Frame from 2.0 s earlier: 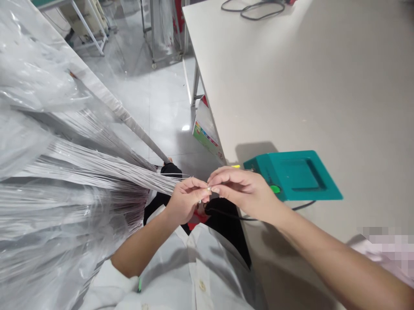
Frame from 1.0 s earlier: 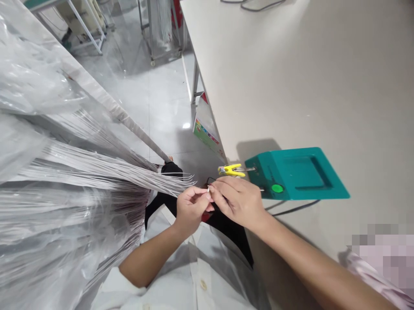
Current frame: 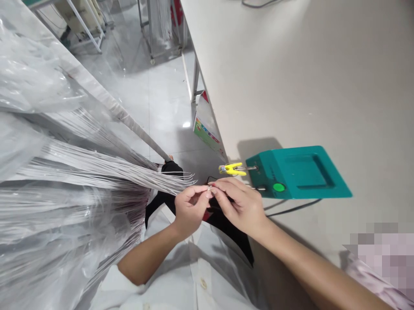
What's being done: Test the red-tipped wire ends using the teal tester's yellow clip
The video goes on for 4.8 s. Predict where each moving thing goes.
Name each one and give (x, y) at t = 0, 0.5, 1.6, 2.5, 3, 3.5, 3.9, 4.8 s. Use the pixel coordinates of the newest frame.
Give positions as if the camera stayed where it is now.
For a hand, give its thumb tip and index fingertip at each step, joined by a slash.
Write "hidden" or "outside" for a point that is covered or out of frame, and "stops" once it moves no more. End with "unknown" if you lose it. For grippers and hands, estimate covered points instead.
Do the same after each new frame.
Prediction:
single white wire: (209, 189) (209, 190) (207, 187) (213, 186) (212, 187) (215, 185) (218, 184) (214, 184)
left hand: (209, 191)/(211, 191) (209, 193)/(211, 193) (201, 191)/(209, 188) (212, 190)/(214, 190) (217, 182)/(216, 168) (224, 178)/(219, 163) (225, 176)/(222, 162) (221, 177)/(217, 163)
right hand: (216, 190)/(209, 187) (215, 192)/(210, 190) (212, 187)/(211, 192) (234, 188)/(228, 188) (243, 169)/(237, 164) (247, 165)/(246, 170) (241, 169)/(239, 164) (242, 170)/(241, 170)

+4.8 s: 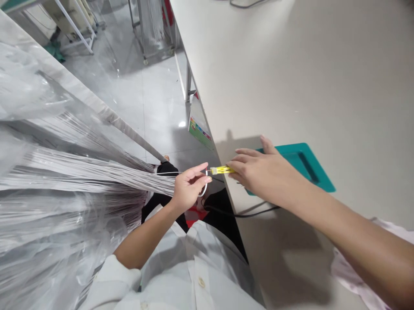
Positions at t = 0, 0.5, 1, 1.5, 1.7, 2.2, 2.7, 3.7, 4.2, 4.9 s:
single white wire: (206, 185) (209, 185) (203, 185) (197, 196) (199, 199) (194, 203) hidden hidden hidden hidden
bundle of red-tipped white wires: hidden hidden hidden hidden hidden hidden hidden hidden (141, 163) (145, 125)
bundle of white wires: (138, 179) (138, 179) (138, 179) (138, 179) (138, 179) (138, 179) (125, 166) (151, 173) (142, 153) (129, 170)
left hand: (212, 178)/(208, 164) (216, 178)/(210, 163) (207, 178)/(204, 165) (199, 195)/(197, 175) (199, 200)/(198, 179) (194, 195)/(187, 178) (160, 210)/(164, 205) unknown
right hand: (232, 170)/(231, 170) (234, 166)/(234, 169) (228, 173)/(225, 157) (198, 195)/(194, 190) (197, 193)/(196, 197) (194, 193)/(190, 176) (130, 193)/(134, 173) (160, 195)/(162, 193) (167, 155)/(164, 150) (141, 168)/(144, 162)

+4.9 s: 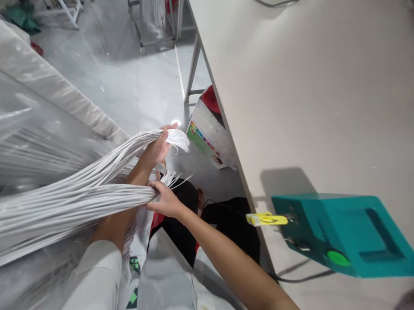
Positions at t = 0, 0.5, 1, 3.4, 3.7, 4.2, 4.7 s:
bundle of red-tipped white wires: (152, 138) (177, 164) (191, 171) (249, 242) (214, 223) (248, 265) (231, 258)
bundle of white wires: (126, 196) (134, 218) (112, 245) hidden hidden hidden hidden
left hand: (167, 130)/(174, 128) (161, 163)/(167, 160) (143, 222)/(148, 227) (302, 297)/(283, 280) (255, 232)/(237, 227) (284, 295)/(263, 269) (266, 279)/(244, 255)
right hand: (145, 199)/(146, 185) (203, 150)/(190, 154) (177, 168)/(178, 177) (231, 226)/(212, 207) (215, 276)/(211, 272) (292, 288)/(272, 274) (253, 283)/(242, 284)

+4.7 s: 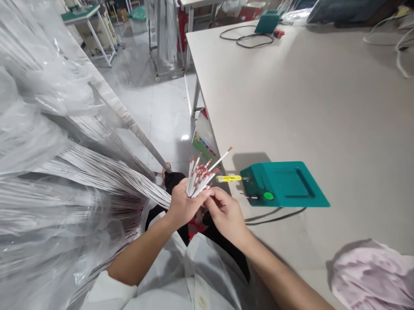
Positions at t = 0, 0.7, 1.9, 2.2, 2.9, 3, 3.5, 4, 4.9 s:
bundle of red-tipped white wires: (195, 186) (194, 193) (186, 193) (185, 191) (194, 197) (190, 196) (197, 199) (199, 181) (206, 179)
left hand: (211, 191)/(205, 188) (207, 197)/(207, 193) (207, 200)/(205, 203) (206, 196)/(207, 204) (209, 201)/(212, 205) (207, 197)/(209, 203) (210, 204)/(210, 209) (214, 185)/(212, 174) (221, 184)/(219, 178)
right hand: (204, 195)/(201, 201) (210, 192)/(207, 195) (209, 197)/(207, 198) (208, 192)/(204, 194) (215, 201)/(208, 198) (218, 203)/(209, 202) (217, 200)/(211, 203) (245, 181)/(235, 170) (242, 176)/(235, 174)

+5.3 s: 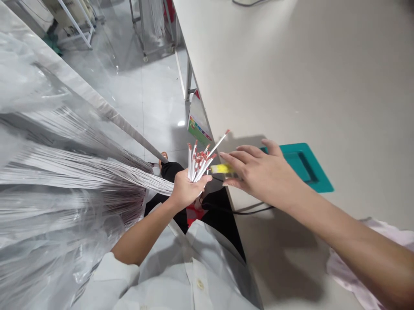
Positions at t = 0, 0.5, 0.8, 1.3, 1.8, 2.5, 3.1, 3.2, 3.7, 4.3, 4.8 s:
bundle of red-tipped white wires: (196, 172) (188, 179) (187, 190) (181, 185) (193, 188) (188, 186) (186, 188) (186, 189) (185, 194) (179, 189) (181, 190)
left hand: (211, 176)/(208, 169) (208, 185)/(204, 171) (207, 196)/(209, 183) (199, 190)/(198, 183) (210, 198)/(205, 189) (203, 190)/(202, 190) (202, 189)/(204, 194) (201, 189)/(203, 194) (203, 200)/(201, 206) (198, 190)/(201, 200) (196, 189)/(199, 195)
right hand: (225, 174)/(222, 155) (222, 185)/(216, 177) (209, 192)/(202, 193) (215, 189)/(210, 180) (205, 188)/(204, 193) (211, 189)/(204, 187) (208, 188)/(208, 195) (212, 187)/(210, 193) (208, 201)/(204, 204) (204, 187)/(200, 189) (207, 193)/(201, 191)

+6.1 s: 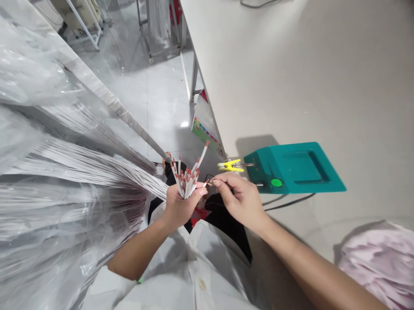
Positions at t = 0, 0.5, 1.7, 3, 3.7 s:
bundle of red-tipped white wires: (186, 188) (191, 191) (192, 192) (203, 166) (206, 169)
left hand: (204, 189)/(206, 189) (207, 195)/(206, 196) (205, 192)/(206, 192) (220, 173)/(218, 161) (217, 174)/(216, 170)
right hand: (215, 181)/(212, 187) (210, 192)/(207, 194) (211, 191)/(217, 196) (247, 163)/(243, 169) (236, 170)/(229, 155)

